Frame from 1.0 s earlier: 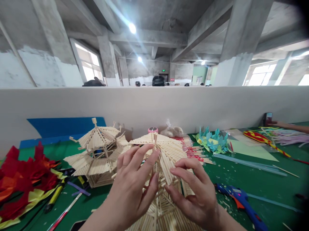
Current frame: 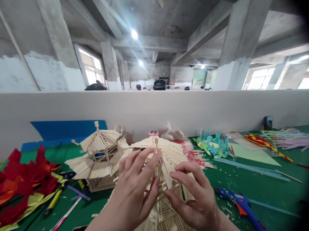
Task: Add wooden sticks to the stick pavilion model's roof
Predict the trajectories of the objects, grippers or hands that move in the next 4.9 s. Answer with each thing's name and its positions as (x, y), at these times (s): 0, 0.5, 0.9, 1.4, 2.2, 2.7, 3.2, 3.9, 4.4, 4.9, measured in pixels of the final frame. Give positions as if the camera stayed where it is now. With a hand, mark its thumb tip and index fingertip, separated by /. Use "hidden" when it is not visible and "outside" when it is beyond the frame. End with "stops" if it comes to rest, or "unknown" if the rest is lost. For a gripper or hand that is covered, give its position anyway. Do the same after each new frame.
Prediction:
left hand: (152, 177)/(162, 157) (151, 178)/(161, 157) (153, 176)/(162, 156) (153, 178)/(161, 157) (145, 182)/(153, 162) (158, 197)/(163, 186) (165, 190)/(169, 183) (166, 191)/(170, 184) unknown
right hand: (172, 190)/(171, 178) (172, 189)/(169, 185) (176, 192)/(175, 181) (173, 189)/(169, 186) (174, 170)/(164, 160) (168, 160)/(156, 157) (168, 159)/(157, 158) (167, 158)/(156, 159) (200, 162)/(195, 159) outside

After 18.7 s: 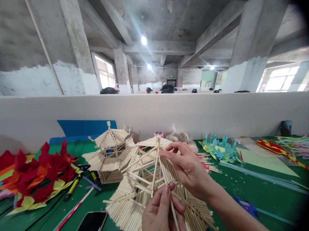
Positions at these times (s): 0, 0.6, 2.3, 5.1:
long wooden stick: (169, 195) (170, 198) (169, 195) outside
right hand: (172, 160)/(158, 156) (171, 164)/(157, 157) (177, 158)/(162, 149) unknown

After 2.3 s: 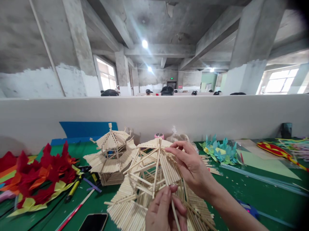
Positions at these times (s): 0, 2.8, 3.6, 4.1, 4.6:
long wooden stick: (170, 195) outside outside outside outside
left hand: (174, 184)/(178, 187) outside outside outside outside

